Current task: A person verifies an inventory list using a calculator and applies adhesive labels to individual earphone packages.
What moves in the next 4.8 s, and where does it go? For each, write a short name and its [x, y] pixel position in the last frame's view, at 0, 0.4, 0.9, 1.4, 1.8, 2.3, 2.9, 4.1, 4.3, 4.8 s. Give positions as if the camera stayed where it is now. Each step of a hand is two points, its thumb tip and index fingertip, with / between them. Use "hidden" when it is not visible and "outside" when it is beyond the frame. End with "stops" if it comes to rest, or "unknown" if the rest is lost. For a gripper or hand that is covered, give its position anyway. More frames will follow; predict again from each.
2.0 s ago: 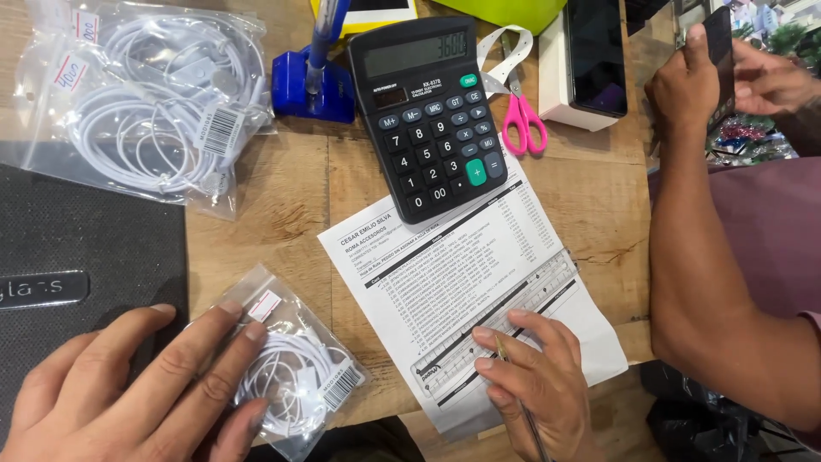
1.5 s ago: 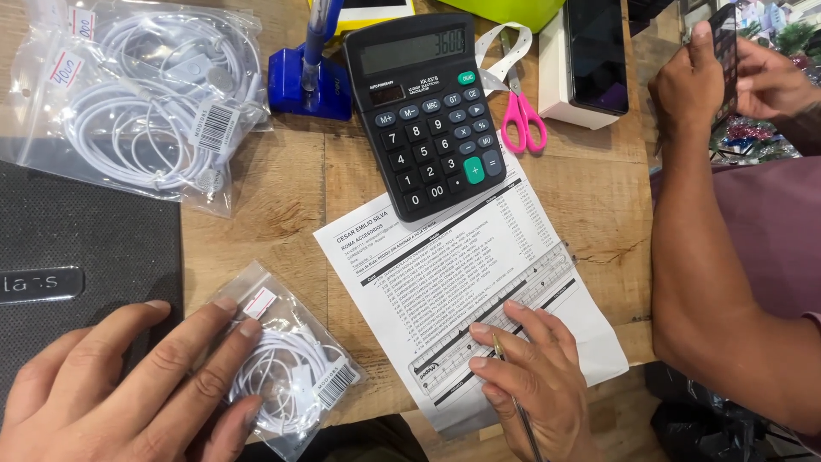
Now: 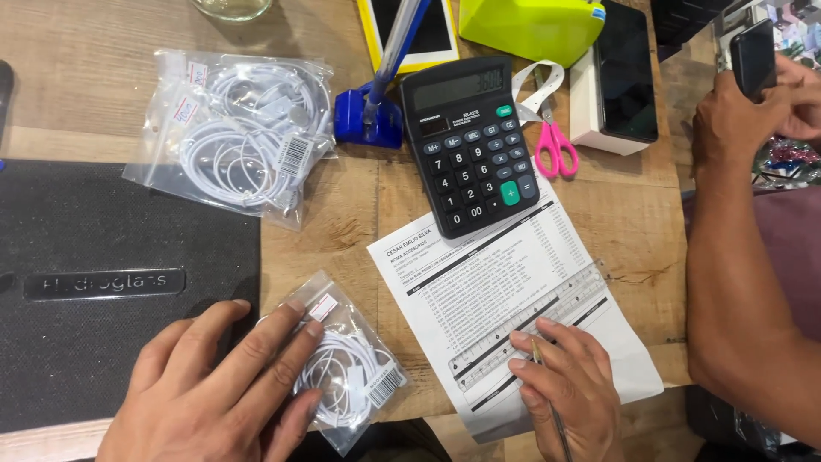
clear ballpoint pen with blue cap: [557, 413] [557, 411] [559, 413] [547, 400] [555, 418] [557, 416] [559, 417] [565, 415] stops
left hand: [319, 387]/[315, 326] [320, 385]/[316, 327] [320, 376]/[312, 316] [315, 390]/[311, 327] [311, 378]/[315, 317] [310, 373]/[313, 316] [314, 375]/[316, 317] [313, 382]/[312, 331] [313, 383]/[312, 332] [314, 390]/[312, 334]

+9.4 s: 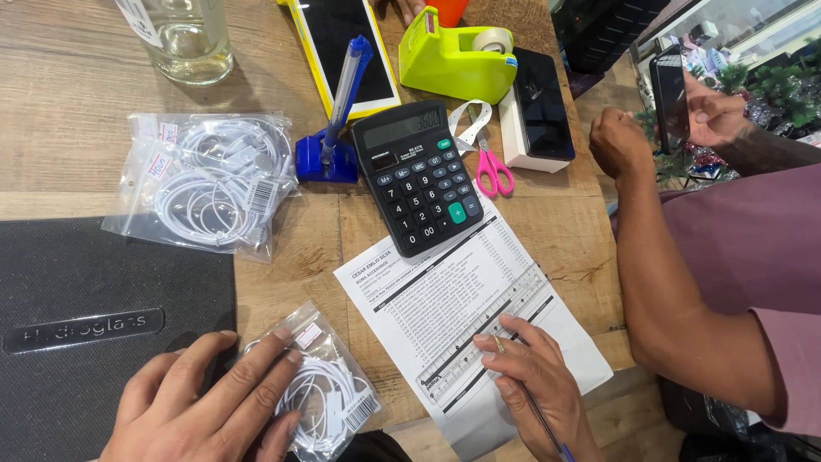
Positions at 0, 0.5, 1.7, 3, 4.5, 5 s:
clear ballpoint pen with blue cap: [534, 402] [540, 404] [626, 358] [628, 380] [642, 375] [639, 365]
right hand: [503, 379]/[483, 365] [512, 381]/[492, 364] [590, 305]/[581, 289] [590, 320]/[580, 308] [608, 333]/[599, 317] [607, 329]/[599, 313]

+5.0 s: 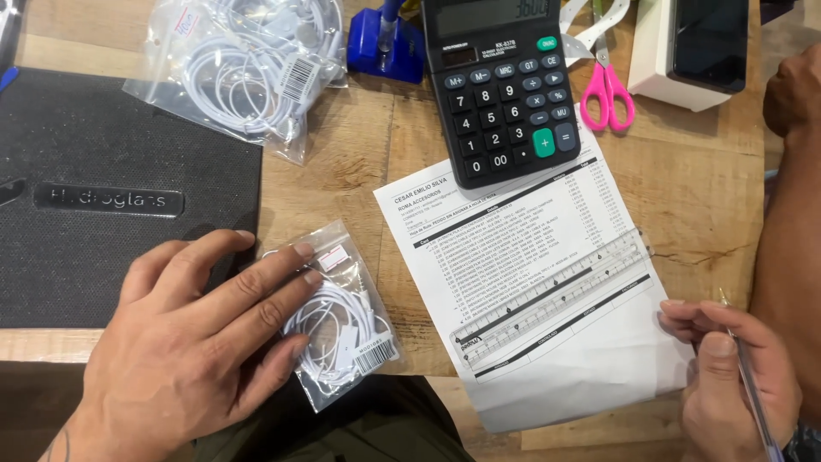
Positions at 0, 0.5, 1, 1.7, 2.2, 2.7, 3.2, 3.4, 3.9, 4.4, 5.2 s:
clear ballpoint pen with blue cap: [752, 391] [753, 388] [749, 400] [749, 396] [748, 394] [755, 406] [753, 399] [748, 402] [752, 409] [755, 411] [751, 391]

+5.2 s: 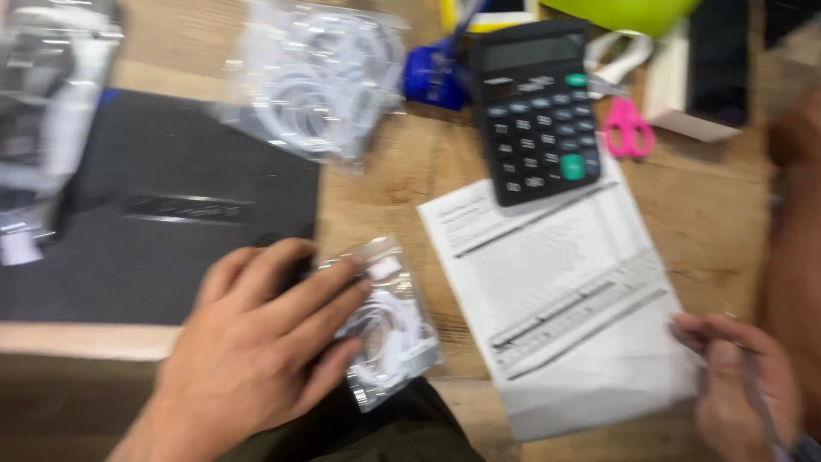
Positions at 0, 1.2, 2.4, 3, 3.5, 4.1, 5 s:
clear ballpoint pen with blue cap: [758, 400] [755, 416] [730, 350] [747, 359] [598, 291] [513, 276] [514, 278]
left hand: [360, 338]/[368, 286] [360, 335]/[367, 280] [354, 332]/[358, 278] [345, 337]/[346, 283] stops
right hand: [723, 341]/[714, 327] [718, 355]/[712, 337] [705, 335]/[690, 316] [711, 326]/[697, 314] [454, 292]/[454, 271] [405, 274]/[408, 268] [404, 272]/[409, 271]

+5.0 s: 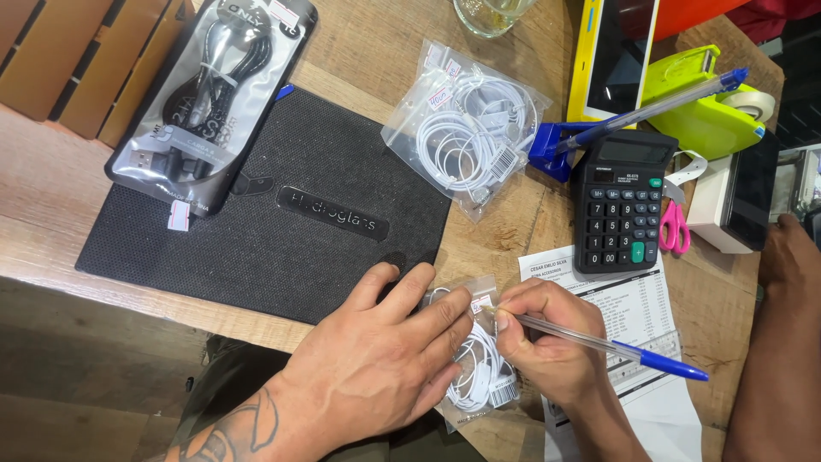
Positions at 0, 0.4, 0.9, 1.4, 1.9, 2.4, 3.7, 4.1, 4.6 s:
clear ballpoint pen with blue cap: [598, 344] [599, 340] [598, 341] [598, 337] [601, 339] [598, 343] [575, 271] [571, 254] [604, 305]
small clear bag with coiled white cable: [475, 354] [475, 353] [474, 353] [475, 352] [475, 352] [475, 353] [467, 350] [464, 368] [464, 365]
left hand: [467, 368]/[468, 316] [468, 368]/[469, 316] [466, 368]/[469, 316] [466, 368]/[469, 313] [465, 369]/[470, 313] [467, 368]/[470, 313] [459, 384]/[472, 316] [465, 370]/[455, 332] [465, 356]/[453, 328]
right hand: [498, 316]/[504, 317] [500, 315]/[505, 315] [502, 312]/[507, 312] [501, 313]/[504, 312] [505, 312]/[508, 311] [504, 311]/[508, 309] [488, 355]/[497, 299] [572, 297]/[590, 269] [521, 309]/[519, 306]

